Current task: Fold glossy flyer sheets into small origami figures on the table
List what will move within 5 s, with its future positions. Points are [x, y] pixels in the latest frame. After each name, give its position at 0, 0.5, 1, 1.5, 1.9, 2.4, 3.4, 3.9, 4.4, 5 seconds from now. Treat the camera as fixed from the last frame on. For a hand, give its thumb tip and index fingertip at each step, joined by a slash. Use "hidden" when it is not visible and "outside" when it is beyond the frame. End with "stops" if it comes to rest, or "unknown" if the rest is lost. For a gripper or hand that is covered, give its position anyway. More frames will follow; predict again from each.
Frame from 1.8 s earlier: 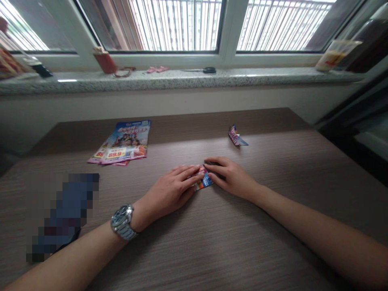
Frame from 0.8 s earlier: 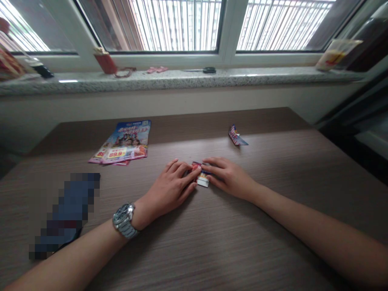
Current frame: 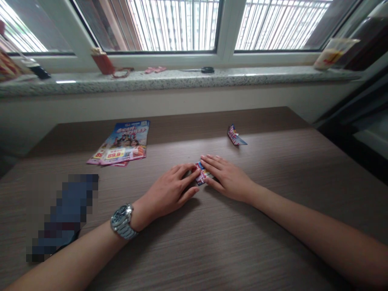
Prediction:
left hand: [198, 189]/[204, 172] [198, 189]/[204, 172] [199, 189]/[204, 171] [197, 199]/[206, 181] [197, 200]/[206, 182] [197, 202]/[205, 181] [196, 202]/[207, 181] [197, 202]/[207, 182] [197, 200]/[208, 183] [194, 190]/[202, 176]
right hand: [204, 181]/[198, 163] [205, 181]/[200, 161] [205, 181]/[201, 157] [203, 187]/[197, 164] [201, 182]/[195, 160] [200, 179]/[196, 159] [205, 173]/[201, 156] [205, 174]/[200, 156] [208, 173]/[204, 153] [210, 179]/[200, 168]

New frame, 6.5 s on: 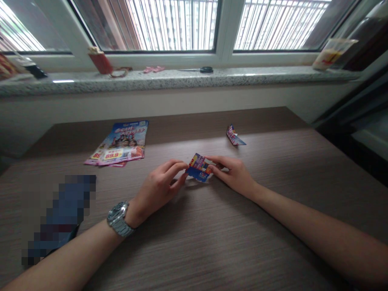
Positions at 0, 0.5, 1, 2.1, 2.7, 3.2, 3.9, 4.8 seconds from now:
left hand: [185, 174]/[189, 169] [191, 185]/[196, 174] [193, 190]/[199, 174] [195, 200]/[206, 183] [194, 194]/[201, 179] [191, 189]/[196, 172] [198, 194]/[203, 173] [191, 175]/[194, 165]
right hand: [211, 168]/[204, 159] [208, 170]/[203, 164] [202, 181]/[193, 162] [203, 173]/[198, 156] [204, 172]/[197, 157] [206, 173]/[198, 160] [206, 170]/[202, 164] [205, 172]/[200, 161]

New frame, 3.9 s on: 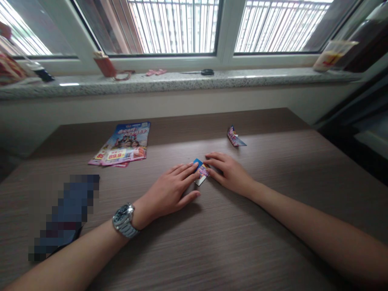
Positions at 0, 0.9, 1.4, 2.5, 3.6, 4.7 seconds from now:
left hand: [199, 195]/[204, 174] [192, 176]/[195, 165] [192, 174]/[195, 166] [192, 175]/[193, 173] [194, 183]/[204, 173] [191, 181]/[199, 171]

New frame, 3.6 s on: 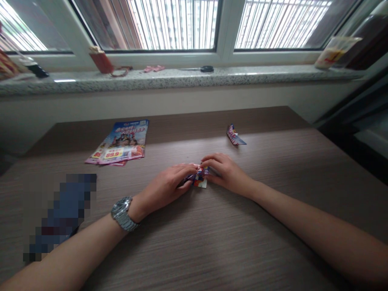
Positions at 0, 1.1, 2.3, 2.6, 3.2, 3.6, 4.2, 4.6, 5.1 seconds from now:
colorful folded flyer paper: [199, 175] [197, 174] [200, 182] [199, 183] [200, 183] [200, 183] [201, 183] [202, 183] [199, 185]
left hand: [192, 183]/[203, 172] [189, 180]/[197, 170] [191, 180]/[189, 180] [190, 179]/[188, 181] [191, 176]/[187, 178] [192, 178]/[199, 177] [194, 180]/[201, 175] [194, 180]/[199, 174] [193, 177]/[197, 174]
right hand: [204, 176]/[200, 169] [207, 176]/[196, 169] [204, 177]/[206, 173] [205, 176]/[207, 176] [205, 175]/[199, 167] [205, 174]/[198, 170] [203, 176]/[201, 170] stops

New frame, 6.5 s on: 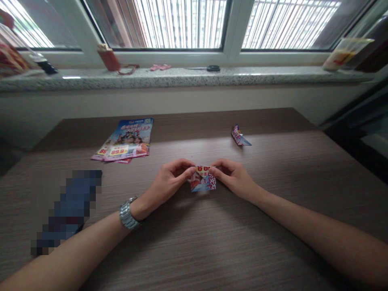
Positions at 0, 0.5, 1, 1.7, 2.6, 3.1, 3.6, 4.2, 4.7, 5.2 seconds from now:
colorful folded flyer paper: [203, 179] [204, 179] [203, 180] [203, 181] [203, 182] [203, 182] [204, 179] [204, 185] stops
left hand: [198, 170]/[197, 171] [197, 170]/[197, 173] [198, 172]/[199, 168] [197, 174]/[198, 172] [196, 174]/[201, 171] [197, 174]/[201, 171] [197, 170]/[197, 173] [200, 176]/[201, 178] [201, 177]/[200, 180] [203, 178]/[201, 181]

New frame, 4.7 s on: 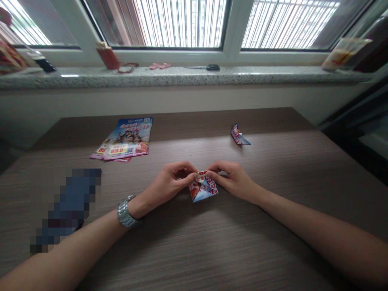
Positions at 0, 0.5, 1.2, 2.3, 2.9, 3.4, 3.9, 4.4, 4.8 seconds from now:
colorful folded flyer paper: [203, 186] [203, 185] [203, 185] [200, 177] stops
left hand: [200, 175]/[199, 179] [202, 177]/[200, 180] [199, 175]/[198, 178] [195, 169]/[191, 172] stops
right hand: [207, 174]/[205, 177] [206, 175]/[204, 179] [205, 174]/[204, 179] [209, 168]/[207, 172] [210, 165]/[207, 174] [209, 166]/[209, 172] [210, 165]/[210, 173] [209, 168]/[208, 173] [213, 164]/[207, 171]

